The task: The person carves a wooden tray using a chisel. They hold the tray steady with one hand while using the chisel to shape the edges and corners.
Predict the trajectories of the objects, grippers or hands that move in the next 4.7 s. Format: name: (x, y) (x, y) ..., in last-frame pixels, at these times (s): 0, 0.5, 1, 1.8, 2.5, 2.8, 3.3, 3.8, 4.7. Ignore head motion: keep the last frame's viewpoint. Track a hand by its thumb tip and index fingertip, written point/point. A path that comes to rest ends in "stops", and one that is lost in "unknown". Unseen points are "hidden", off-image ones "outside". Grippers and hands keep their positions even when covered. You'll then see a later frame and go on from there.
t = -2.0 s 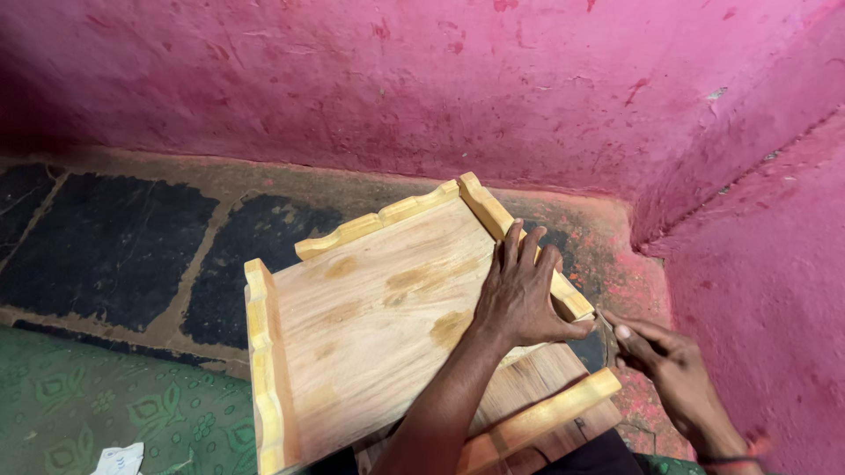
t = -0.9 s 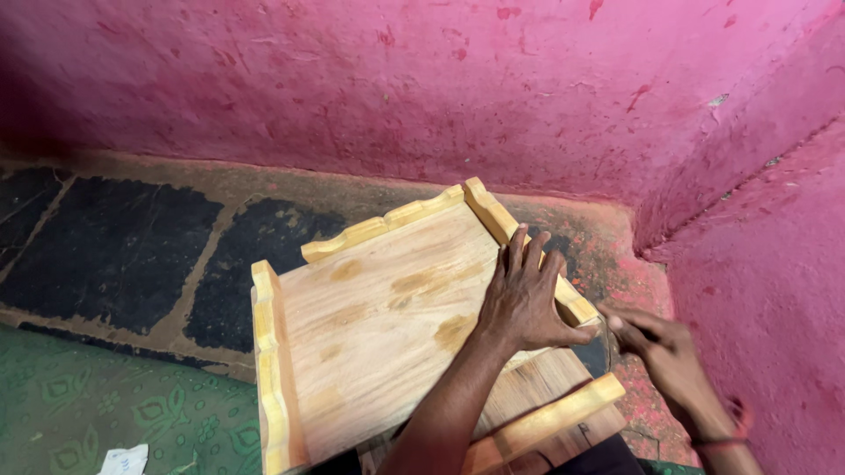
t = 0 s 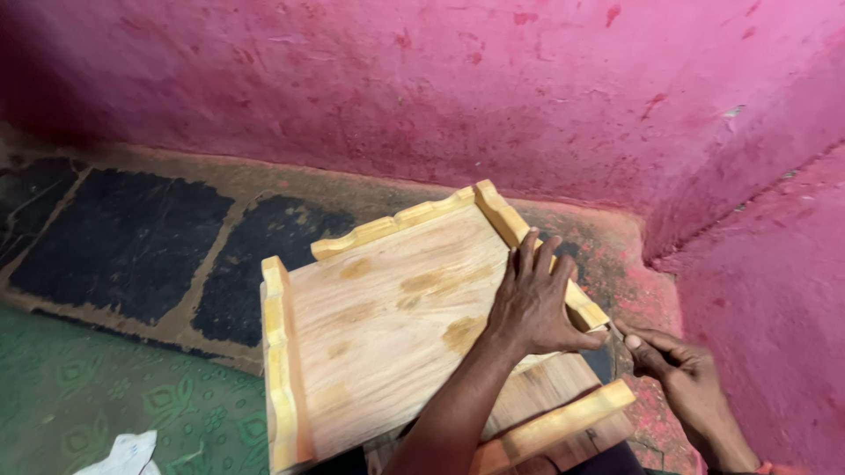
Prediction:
small flat chisel blade: (619, 331) (615, 316) (605, 306) (604, 306) (614, 320) (615, 331) (613, 321) (608, 313) (603, 307)
right hand: (629, 331)/(617, 316) (623, 325)/(613, 310) (620, 321)/(606, 307) (618, 322)/(605, 308) (626, 328)/(615, 314) (626, 331)/(615, 317) (620, 327)/(612, 313) (621, 323)/(609, 311) (609, 318)/(599, 300)

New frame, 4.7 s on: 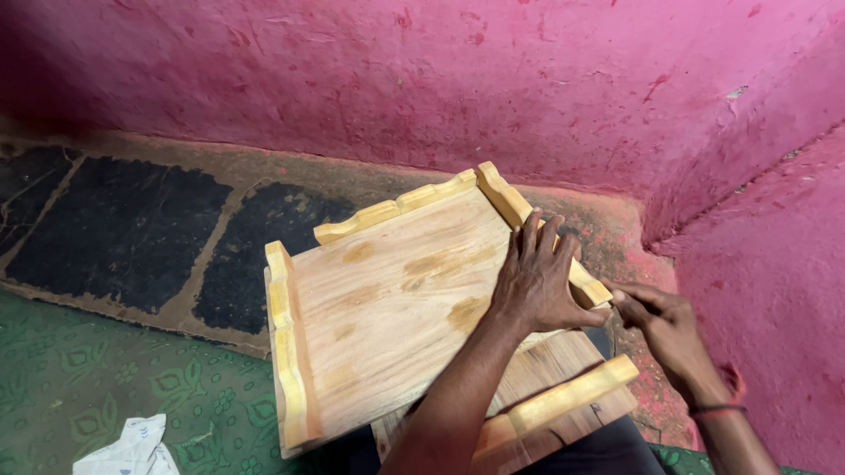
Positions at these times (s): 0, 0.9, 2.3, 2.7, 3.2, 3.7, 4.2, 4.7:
small flat chisel blade: (610, 290) (615, 304) (625, 309) (622, 314) (652, 305) (588, 273) (586, 272) (578, 260)
right hand: (616, 301)/(606, 283) (625, 314)/(619, 298) (638, 315)/(630, 303) (639, 319)/(627, 302) (668, 308)/(644, 304) (611, 280)/(600, 282) (598, 275)/(595, 282) (577, 258)/(574, 262)

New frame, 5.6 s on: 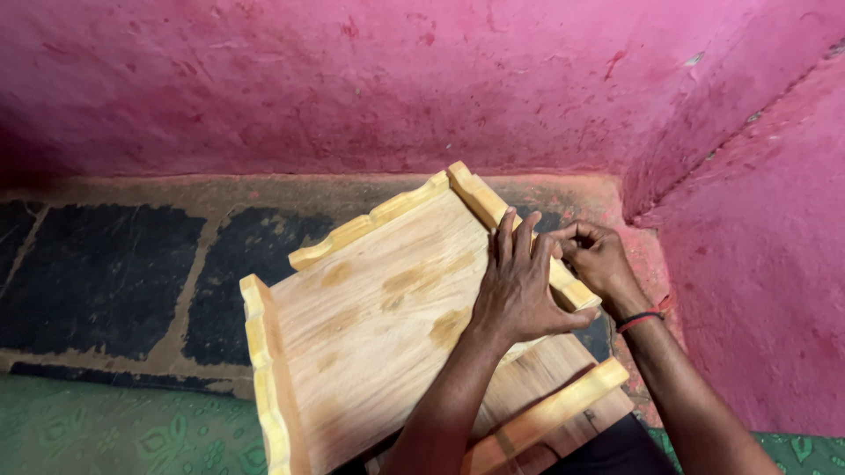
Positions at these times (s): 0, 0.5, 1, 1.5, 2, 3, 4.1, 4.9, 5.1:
wooden tray with scalloped rails: (395, 318) (391, 317) (390, 318) (394, 317) (400, 318) (410, 303) (426, 306) stops
small flat chisel blade: hidden hidden hidden (612, 267) (601, 303) (588, 296) (516, 216) stops
left hand: (590, 317)/(549, 246) (587, 316)/(546, 239) (587, 323)/(550, 243) (584, 324)/(550, 229) (586, 324)/(542, 221) (592, 331)/(545, 225) (589, 285)/(546, 222) (572, 283)/(542, 229) (561, 281)/(523, 217)
right hand: (553, 245)/(550, 243) (550, 243)/(549, 241) (549, 242)/(549, 241) (623, 270)/(620, 271) (621, 309)/(614, 301) (601, 298)/(595, 300) (523, 218)/(524, 224) (518, 226)/(519, 229) (520, 219)/(521, 224)

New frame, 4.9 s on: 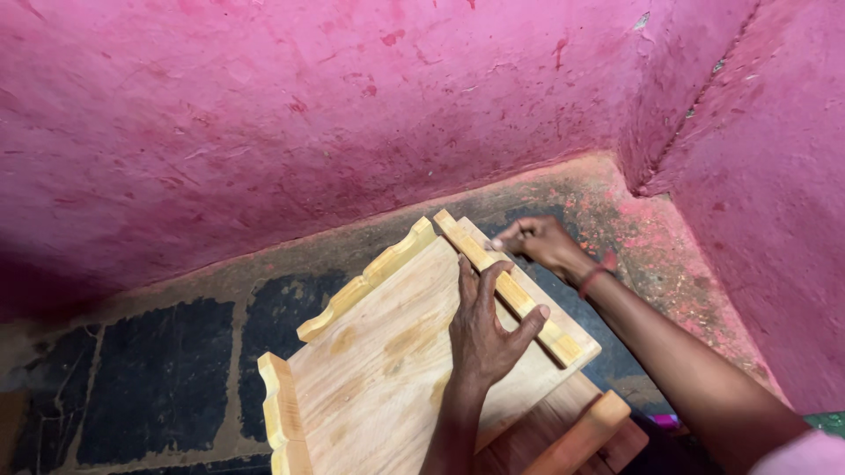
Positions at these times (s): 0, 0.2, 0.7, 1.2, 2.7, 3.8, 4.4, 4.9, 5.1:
wooden tray with scalloped rails: (403, 369) (402, 367) (403, 359) (400, 363) stops
small flat chisel blade: (488, 245) (487, 241) (572, 324) (469, 222) (577, 325) (559, 311) (508, 259) (558, 309) (509, 262)
left hand: (547, 308)/(505, 257) (536, 308)/(484, 249) (543, 347)/(495, 252) (547, 338)/(487, 255) (545, 361)/(487, 264) (543, 358)/(483, 262) (552, 351)/(484, 257) stops
right hand: (496, 246)/(500, 246) (495, 239)/(501, 241) (582, 325)/(589, 331) (474, 225)/(481, 226) (586, 325)/(591, 333) (570, 314)/(582, 323) (513, 260)/(519, 263) (573, 316)/(576, 315) (520, 268)/(523, 268)

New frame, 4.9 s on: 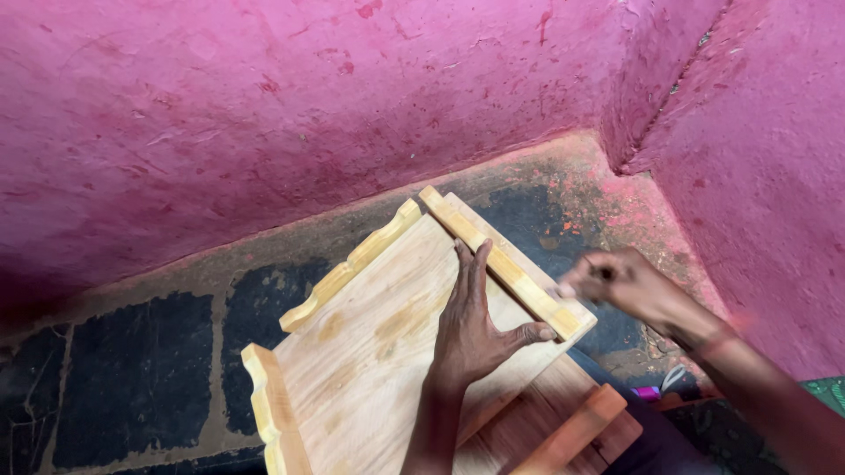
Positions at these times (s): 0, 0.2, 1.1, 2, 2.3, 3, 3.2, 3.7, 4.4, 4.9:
small flat chisel blade: (552, 290) (501, 247) (577, 310) (577, 310) (528, 269) (588, 311) (556, 281) (538, 263) (468, 208) (497, 232)
left hand: (553, 340)/(478, 241) (551, 334)/(476, 239) (551, 335)/(471, 239) (552, 334)/(471, 242) (553, 336)/(474, 241) (554, 333)/(477, 241) (557, 330)/(481, 239) (558, 318)/(481, 237) (566, 323)/(487, 238) (563, 330)/(485, 237)
right hand: (567, 296)/(569, 295) (512, 251)/(514, 252) (592, 310)/(592, 313) (590, 309)/(591, 312) (540, 272)/(542, 275) (599, 312)/(597, 315) (569, 282)/(569, 287) (550, 266)/(551, 269) (472, 208)/(478, 210) (508, 234)/(515, 239)

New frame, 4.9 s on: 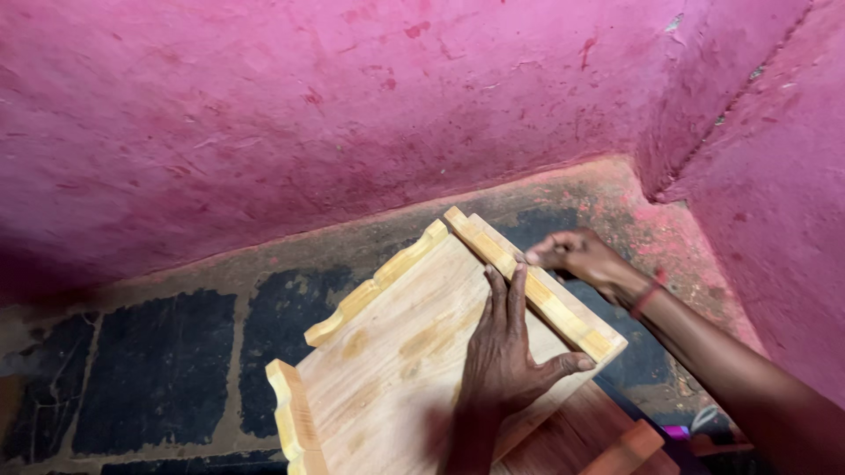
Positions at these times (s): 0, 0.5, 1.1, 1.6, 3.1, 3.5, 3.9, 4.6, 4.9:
small flat chisel blade: (520, 257) (567, 300) (480, 217) (614, 356) (625, 414) (619, 355) (601, 338) (476, 217) (541, 284)
left hand: (592, 367)/(512, 264) (593, 376)/(514, 264) (593, 390)/(517, 270) (591, 399)/(526, 275) (593, 397)/(527, 270) (603, 402)/(538, 271) (603, 404)/(538, 277) (607, 399)/(544, 283) (603, 403)/(545, 284)
right hand: (532, 260)/(538, 265) (582, 302)/(587, 307) (491, 219)/(495, 225) (627, 356)/(633, 369) (653, 401)/(658, 409) (647, 358)/(645, 359) (616, 336)/(620, 340) (483, 216)/(492, 218) (550, 283)/(563, 288)

